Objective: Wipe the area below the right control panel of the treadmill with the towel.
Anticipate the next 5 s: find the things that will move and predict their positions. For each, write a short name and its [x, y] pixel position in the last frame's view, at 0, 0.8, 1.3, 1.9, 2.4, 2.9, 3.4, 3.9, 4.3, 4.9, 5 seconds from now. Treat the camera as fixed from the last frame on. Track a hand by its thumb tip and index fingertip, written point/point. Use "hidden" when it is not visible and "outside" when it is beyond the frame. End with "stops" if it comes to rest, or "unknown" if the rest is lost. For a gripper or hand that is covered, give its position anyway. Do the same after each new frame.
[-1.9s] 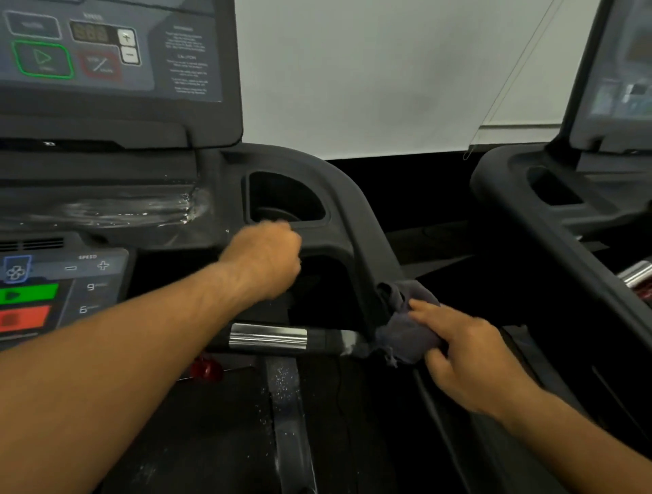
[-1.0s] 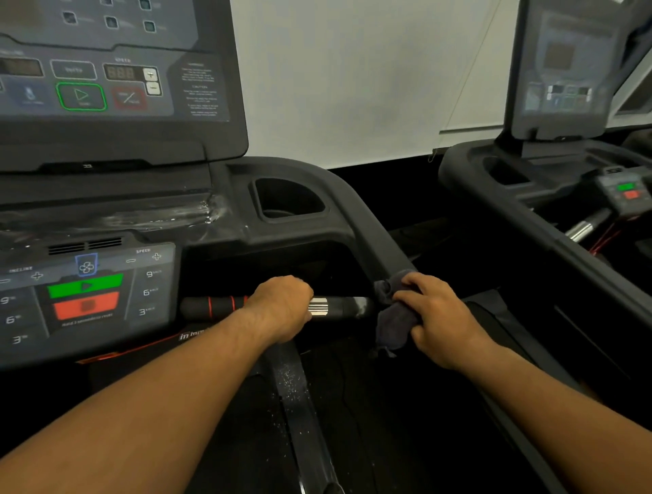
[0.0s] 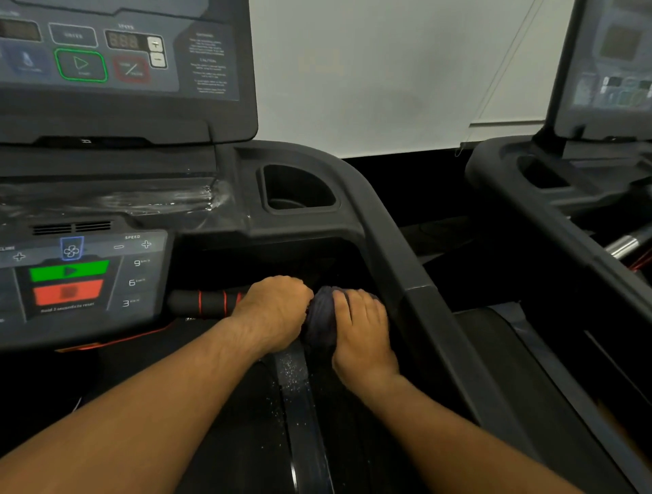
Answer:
dark gray-purple towel: [324, 317] [319, 318] [307, 320] [290, 314] [195, 292] [214, 324] [292, 290] [295, 285] [251, 287] [230, 177] [233, 185]
left hand: [304, 311]/[308, 304] [307, 308]/[311, 289] [221, 276]/[237, 250] [198, 259]/[218, 235] [149, 242]/[173, 222] [187, 262]/[206, 242] [212, 262]/[224, 246] [235, 257]/[246, 240] [226, 241]/[231, 225] [184, 199]/[171, 160] [180, 208]/[171, 162]
right hand: [338, 346]/[338, 293] [333, 320]/[330, 293] [308, 336]/[314, 292] [289, 337]/[292, 282] [171, 310]/[191, 278] [225, 331]/[204, 279] [282, 295]/[298, 298] [281, 277]/[300, 297] [253, 295]/[251, 289] [213, 187]/[228, 178] [210, 195]/[224, 181]

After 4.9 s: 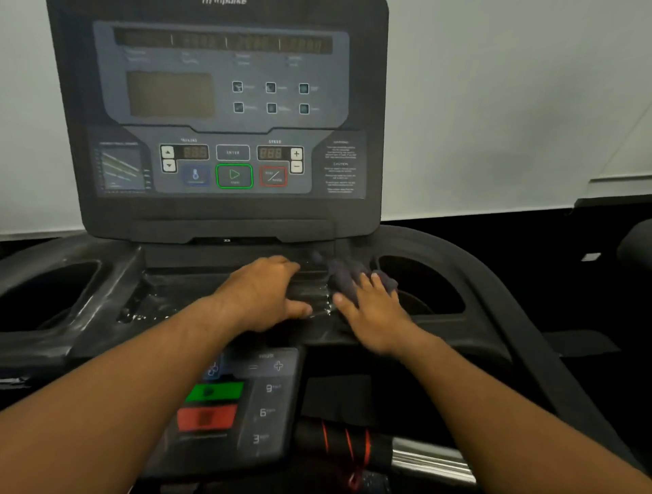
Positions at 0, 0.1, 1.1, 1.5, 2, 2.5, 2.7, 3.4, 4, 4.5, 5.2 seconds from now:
dark gray-purple towel: [352, 278] [356, 288] [351, 284] [346, 254] [350, 320] [288, 306] [292, 308] [305, 292] [263, 282] [324, 301] [217, 271]
left hand: [313, 311]/[300, 262] [308, 319]/[298, 262] [306, 331]/[300, 254] [306, 331]/[297, 270] [301, 330]/[297, 265] [252, 266]/[262, 246] [259, 270]/[268, 259] [252, 270]/[255, 257] [232, 268]/[236, 258] [233, 258]/[238, 250] [175, 258]/[182, 246]
right hand: [338, 292]/[347, 276] [335, 302]/[344, 280] [341, 303]/[346, 273] [333, 257]/[339, 238] [347, 346]/[346, 301] [274, 315]/[259, 297] [291, 324]/[280, 305] [302, 306]/[299, 280] [243, 311]/[230, 293] [326, 315]/[315, 291] [191, 311]/[179, 298]

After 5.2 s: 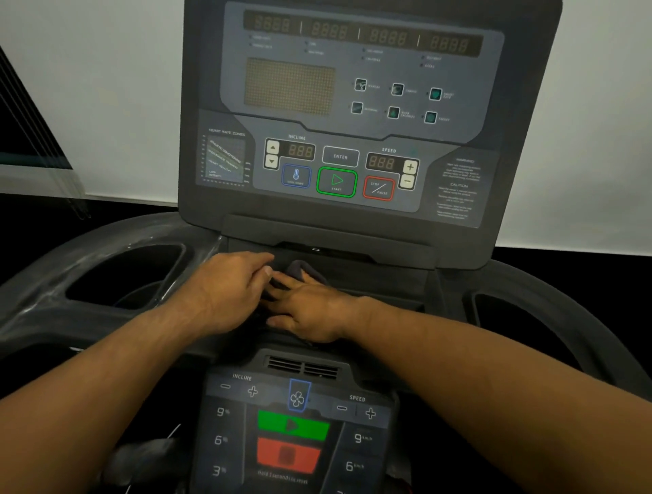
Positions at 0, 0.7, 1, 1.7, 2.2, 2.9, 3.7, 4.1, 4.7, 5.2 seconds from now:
dark gray-purple towel: [298, 280] [313, 313] [238, 306] [207, 296] [218, 276] [175, 324] [182, 282] [187, 268] [187, 280] [203, 272]
left hand: [268, 265]/[272, 251] [216, 257]/[226, 248] [165, 255]/[179, 247] [145, 264]/[160, 260] [142, 245]/[154, 251] [134, 253]/[152, 251] [135, 214]/[147, 227] [145, 218]/[162, 225] [153, 215]/[154, 239] [159, 225]/[159, 250]
right hand: [269, 319]/[256, 301] [314, 337]/[298, 332] [233, 325]/[222, 316] [159, 315]/[187, 279] [168, 286]/[196, 252] [169, 354]/[149, 319] [159, 293]/[174, 275] [175, 274]/[193, 259] [159, 296]/[169, 278] [159, 288]/[171, 275]

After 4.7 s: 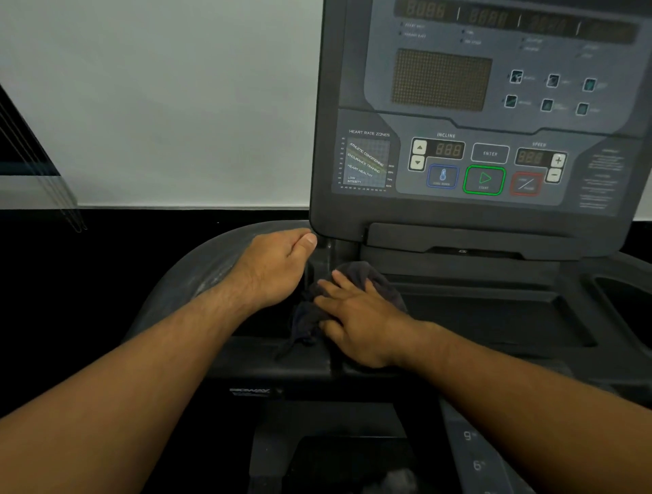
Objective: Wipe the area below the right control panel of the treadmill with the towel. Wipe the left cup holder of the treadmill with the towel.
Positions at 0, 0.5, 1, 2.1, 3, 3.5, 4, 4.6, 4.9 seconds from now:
dark gray-purple towel: [338, 297] [353, 288] [374, 344] [354, 274] [325, 266] [319, 260] [343, 321] [356, 321] [395, 337]
left hand: [311, 232]/[306, 258] [321, 243]/[320, 270] [335, 241]/[330, 265] [311, 266]/[323, 258] [362, 258]/[338, 234] [367, 265]/[337, 233] [392, 353]/[395, 326] [403, 339]/[394, 329] [433, 341]/[456, 340]
right hand: [320, 319]/[309, 297] [317, 310]/[309, 294] [371, 371]/[341, 342] [296, 293]/[300, 250] [402, 310]/[390, 281] [405, 305]/[392, 283] [416, 305]/[396, 286] [423, 301]/[400, 286] [430, 306]/[406, 289]

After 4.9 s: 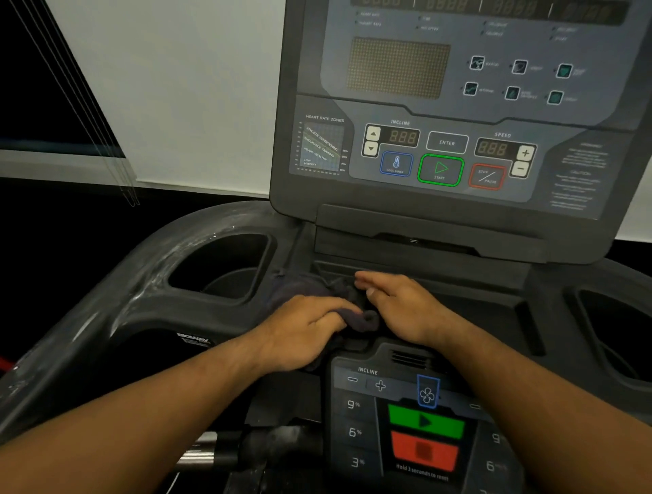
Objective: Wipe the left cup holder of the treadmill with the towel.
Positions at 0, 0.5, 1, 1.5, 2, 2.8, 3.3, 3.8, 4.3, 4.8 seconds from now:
dark gray-purple towel: [311, 306] [312, 320] [322, 294] [278, 280] [278, 240] [185, 226] [228, 214] [231, 214] [135, 276] [152, 256]
left hand: [345, 315]/[371, 318] [349, 340]/[369, 340] [355, 321]/[369, 292] [311, 289]/[297, 255] [300, 231]/[304, 214] [197, 223]/[175, 217] [234, 220]/[227, 200] [241, 220]/[228, 200] [155, 283]/[146, 252] [159, 256]/[132, 233]
right hand: [369, 289]/[354, 272] [368, 284]/[353, 276] [379, 274]/[364, 273] [354, 273]/[344, 271] [307, 282]/[307, 268] [260, 252]/[270, 254] [261, 239]/[268, 249] stops

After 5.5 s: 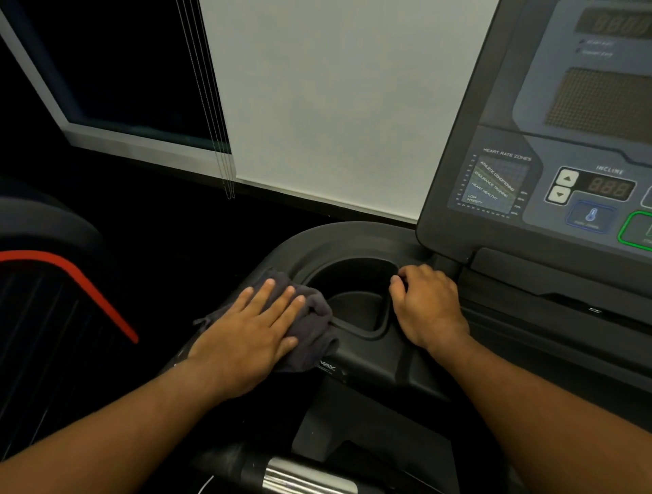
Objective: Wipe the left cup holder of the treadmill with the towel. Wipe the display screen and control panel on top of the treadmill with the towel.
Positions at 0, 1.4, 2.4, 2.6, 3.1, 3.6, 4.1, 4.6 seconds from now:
dark gray-purple towel: [284, 321] [279, 318] [301, 285] [294, 292] [387, 294] [527, 315] outside outside
left hand: [293, 339]/[292, 303] [279, 329]/[279, 305] [313, 298]/[311, 275] [293, 312]/[298, 294] [381, 273]/[388, 273] [498, 246]/[515, 250] outside outside
right hand: [394, 273]/[398, 277] [397, 276]/[400, 279] [395, 287]/[397, 285] [385, 298]/[387, 287] [395, 254]/[377, 268] [566, 253]/[544, 265] outside outside

